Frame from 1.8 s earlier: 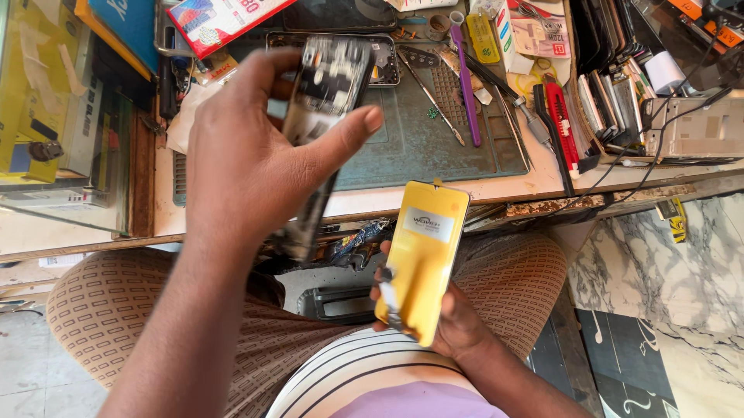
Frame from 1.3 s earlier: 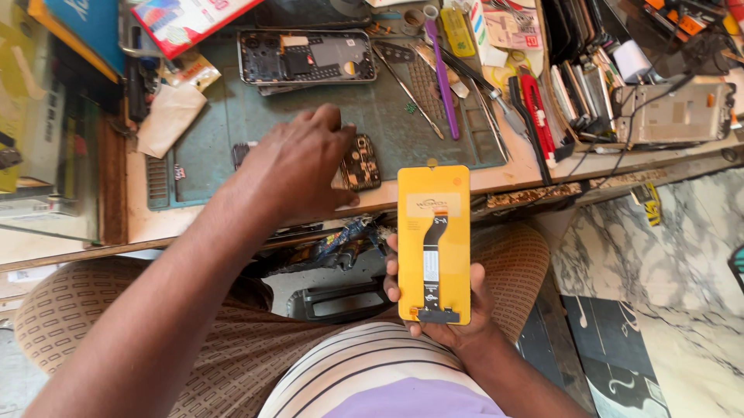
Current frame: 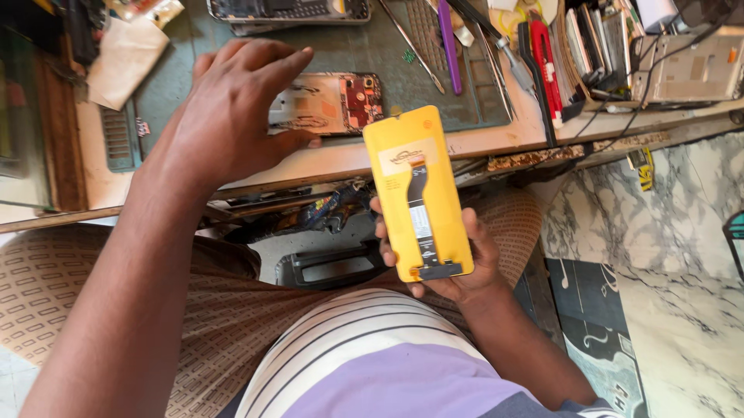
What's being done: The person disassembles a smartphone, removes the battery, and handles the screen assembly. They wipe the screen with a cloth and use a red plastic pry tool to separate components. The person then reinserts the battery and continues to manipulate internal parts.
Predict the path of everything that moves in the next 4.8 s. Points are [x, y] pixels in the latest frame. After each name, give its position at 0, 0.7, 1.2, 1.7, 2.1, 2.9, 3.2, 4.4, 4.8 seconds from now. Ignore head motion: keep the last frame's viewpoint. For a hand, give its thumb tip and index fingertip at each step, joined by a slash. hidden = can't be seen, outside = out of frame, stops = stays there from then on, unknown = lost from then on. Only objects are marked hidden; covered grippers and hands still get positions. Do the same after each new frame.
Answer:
opened phone frame with circuit board: [312, 104] [311, 96] [318, 81] [320, 81] [319, 85] [323, 82] [323, 82] hidden hidden
yellow-backed replacement screen: [418, 195] [437, 193] [431, 200] [433, 201] [430, 205] [449, 200] [461, 195] [422, 197] [380, 200]
red and white COMBO box: outside outside outside outside outside outside outside [325, 79] [325, 79]
left hand: [306, 140]/[305, 50] [299, 136]/[299, 42] [304, 128]/[303, 29] [307, 128]/[299, 21] [317, 125]/[303, 34] outside [268, 25]/outside [353, 128]/[361, 91] [324, 162]/[336, 153]
right hand: [479, 208]/[381, 200] [493, 205]/[401, 197] [486, 214]/[397, 202] [488, 218]/[396, 203] [485, 219]/[393, 205] [507, 217]/[412, 199] [518, 215]/[423, 194] [487, 198]/[387, 203] [464, 187]/[383, 205]

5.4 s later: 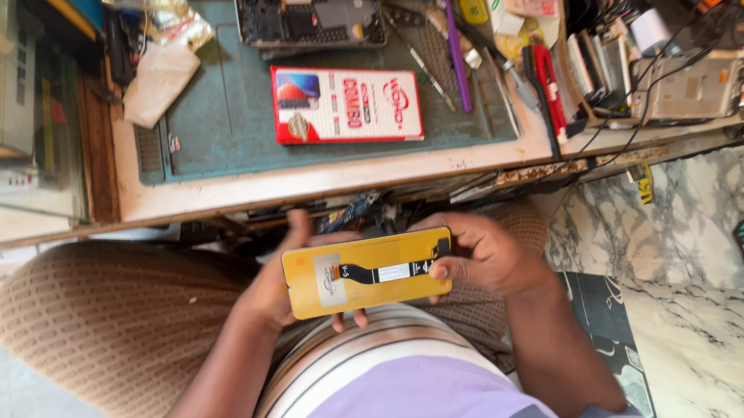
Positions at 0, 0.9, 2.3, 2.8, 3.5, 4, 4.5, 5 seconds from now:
yellow-backed replacement screen: [367, 273] [340, 256] [337, 262] [336, 258] [335, 259] [342, 260] [343, 259] [340, 254]
red utility knife: [550, 92] [550, 92] [550, 92] [550, 92] [550, 92] [562, 88] [585, 87] [644, 163]
thin metal tweezers: [423, 66] [423, 66] [443, 48] [447, 68] stops
left hand: [289, 209]/[376, 240] [311, 245]/[366, 218] [317, 252]/[359, 227] [322, 249]/[357, 222] [321, 249]/[360, 227] [327, 250]/[362, 227] [327, 250]/[367, 229] [323, 245]/[365, 224]
right hand: [436, 266]/[408, 240] [446, 185]/[446, 161] [458, 89]/[467, 96] [469, 119]/[474, 119] [542, 129]/[548, 127] [576, 135]/[587, 130] [604, 129]/[613, 134] [599, 189]/[612, 152]

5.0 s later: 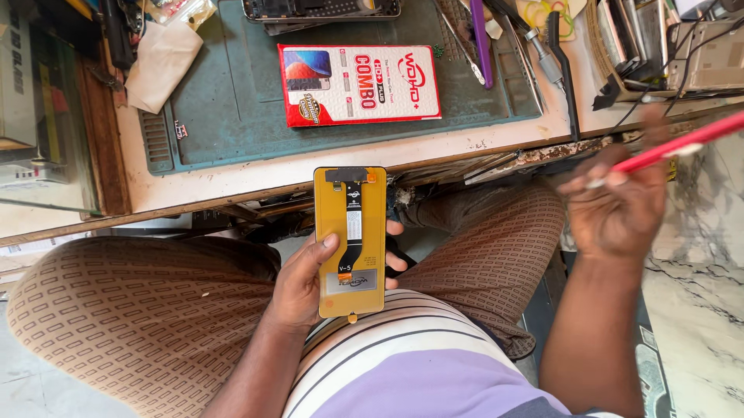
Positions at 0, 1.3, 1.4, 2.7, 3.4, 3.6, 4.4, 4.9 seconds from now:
yellow-backed replacement screen: [350, 242] [364, 251] [364, 251] [375, 267] [379, 264] [378, 262] [327, 232] [331, 235]
red utility knife: [674, 145] [434, 229] [435, 229] [443, 241] [436, 244] [437, 248] [540, 236] [558, 211]
clear protective film: hidden hidden hidden [370, 279] [373, 275] [368, 275] [477, 263] [469, 244]
left hand: [333, 233]/[375, 210] [354, 248]/[382, 231] [354, 248]/[383, 233] [366, 258]/[398, 257] [374, 256]/[401, 246] [367, 247]/[400, 240] [295, 224]/[347, 194] [301, 227]/[350, 198]
right hand: [621, 172]/[636, 133] [426, 238]/[423, 210] [427, 239]/[424, 211] [439, 252]/[434, 233] [407, 260]/[440, 250] [407, 262]/[444, 255] [511, 257]/[546, 248] [516, 226]/[562, 218]

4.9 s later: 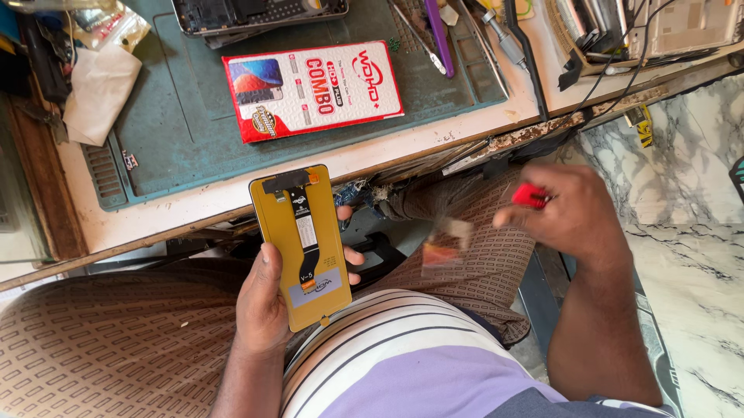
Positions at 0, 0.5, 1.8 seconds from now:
yellow-backed replacement screen: [301, 246] [316, 253] [348, 264]
red utility knife: [531, 196] [555, 24] [527, 63]
left hand: [266, 242]/[319, 205] [281, 241]/[334, 208] [319, 257]/[368, 235]
right hand: [492, 216]/[538, 203] [550, 58]/outside [376, 205]/[367, 199]

